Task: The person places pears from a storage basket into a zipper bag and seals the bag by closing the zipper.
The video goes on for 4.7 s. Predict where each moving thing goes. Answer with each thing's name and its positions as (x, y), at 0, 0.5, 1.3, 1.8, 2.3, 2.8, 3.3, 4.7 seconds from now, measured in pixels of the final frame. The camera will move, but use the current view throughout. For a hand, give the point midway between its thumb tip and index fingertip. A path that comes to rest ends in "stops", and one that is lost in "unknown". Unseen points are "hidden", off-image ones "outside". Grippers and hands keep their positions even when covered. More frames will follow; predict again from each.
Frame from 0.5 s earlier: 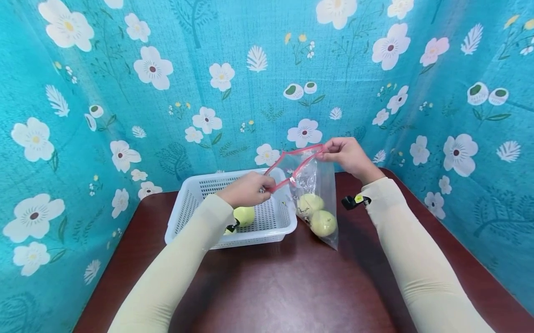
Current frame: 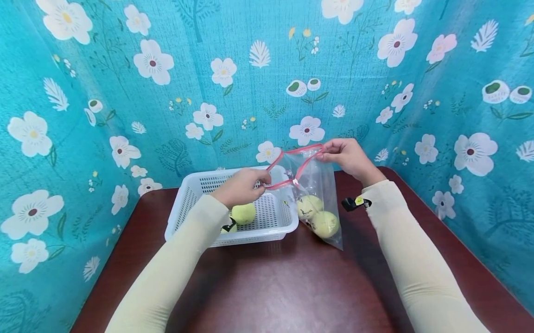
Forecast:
yellow-green pear: (244, 213) (244, 213) (245, 210) (246, 211) (245, 207) (246, 204) (246, 204) (251, 195)
left hand: (272, 187) (257, 192) (249, 214) (252, 217) (252, 213) (253, 209) (254, 209) (259, 199)

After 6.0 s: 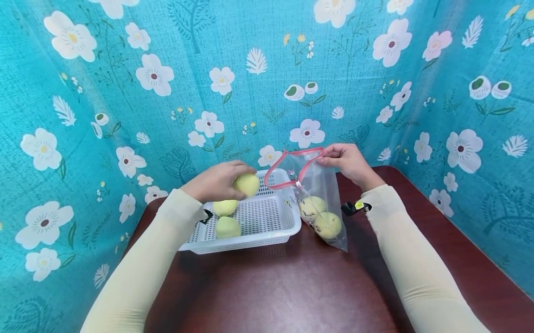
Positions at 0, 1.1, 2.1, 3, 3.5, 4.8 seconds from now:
yellow-green pear: (247, 185) (272, 167) (289, 174) (299, 186) (301, 188) (312, 218)
left hand: (256, 186) (280, 168) (299, 175) (308, 189) (311, 188) (296, 187)

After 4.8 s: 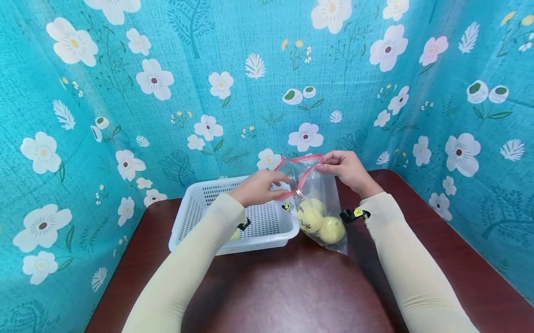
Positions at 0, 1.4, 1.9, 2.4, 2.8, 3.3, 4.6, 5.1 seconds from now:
yellow-green pear: (234, 234) (234, 234) (234, 234) (234, 234) (234, 234) (224, 231) (225, 229) (227, 217)
left hand: (294, 190) (253, 194) (243, 206) (232, 217) (232, 220) (236, 226) (239, 228) (241, 218)

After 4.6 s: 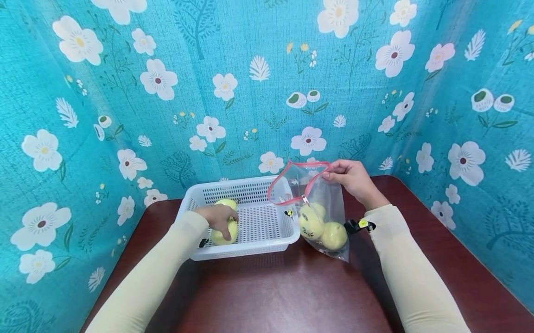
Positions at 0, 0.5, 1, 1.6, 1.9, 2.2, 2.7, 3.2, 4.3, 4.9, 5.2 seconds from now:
yellow-green pear: (225, 232) (228, 220) (228, 213) (230, 202) (229, 196) (229, 189) (233, 180) (241, 177) (262, 185) (273, 192) (280, 195)
left hand: (239, 231) (241, 221) (240, 214) (241, 201) (239, 196) (239, 189) (243, 180) (252, 178) (271, 186) (284, 194) (289, 197)

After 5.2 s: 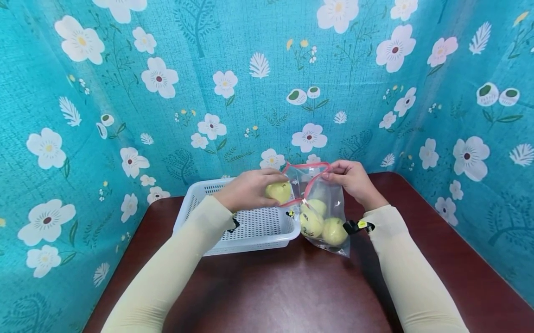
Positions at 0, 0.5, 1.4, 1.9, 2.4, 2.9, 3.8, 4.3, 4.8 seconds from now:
yellow-green pear: (279, 191) (286, 193) (289, 199) (290, 202) (294, 201) (294, 200) (330, 204) stops
left hand: (289, 193) (296, 196) (300, 200) (301, 203) (306, 202) (300, 203) (292, 202) (278, 197) (252, 200)
right hand: (328, 175) (329, 175) (328, 175) (327, 176) (330, 176) (336, 174) (340, 170) stops

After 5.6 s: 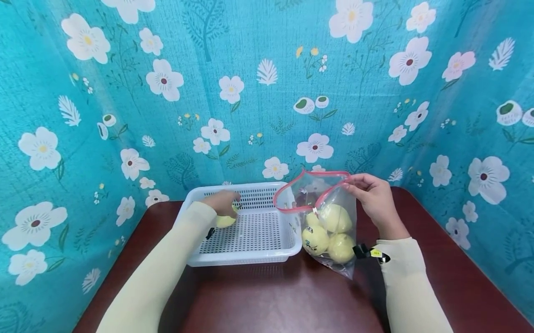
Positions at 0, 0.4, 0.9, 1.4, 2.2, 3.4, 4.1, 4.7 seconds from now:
yellow-green pear: (225, 216) (225, 214) (221, 219) (225, 218) (254, 200) (275, 186) (296, 195) (300, 199)
left hand: (243, 211) (239, 214) (233, 217) (236, 216) (258, 201) (278, 185) (299, 194) (306, 198)

